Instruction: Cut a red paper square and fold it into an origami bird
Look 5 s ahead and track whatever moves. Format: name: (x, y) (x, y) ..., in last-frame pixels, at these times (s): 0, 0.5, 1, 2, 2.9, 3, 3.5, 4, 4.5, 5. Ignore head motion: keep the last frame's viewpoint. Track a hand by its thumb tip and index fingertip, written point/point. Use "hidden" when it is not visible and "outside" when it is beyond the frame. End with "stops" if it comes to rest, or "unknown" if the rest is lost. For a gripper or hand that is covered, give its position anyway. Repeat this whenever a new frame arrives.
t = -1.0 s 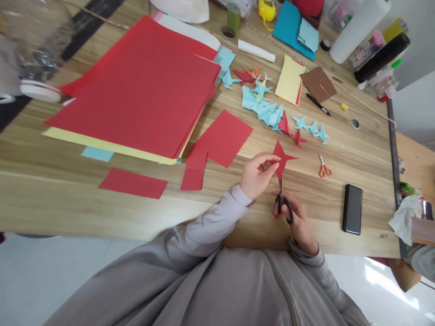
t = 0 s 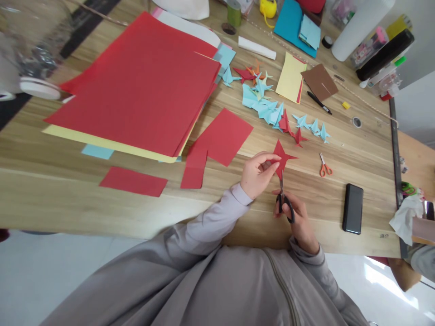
black-handled scissors: (283, 197) (283, 196) (283, 196) (284, 196) (285, 197) (285, 197) (285, 198) (285, 199) (303, 183) (318, 172)
right hand: (282, 204)/(273, 195) (282, 204)/(274, 196) (281, 203)/(273, 196) (283, 203)/(274, 196) (282, 205)/(275, 198) (282, 204)/(275, 198) (281, 205)/(275, 198) (281, 206)/(275, 199) (301, 189)/(309, 181) (304, 177)/(309, 166)

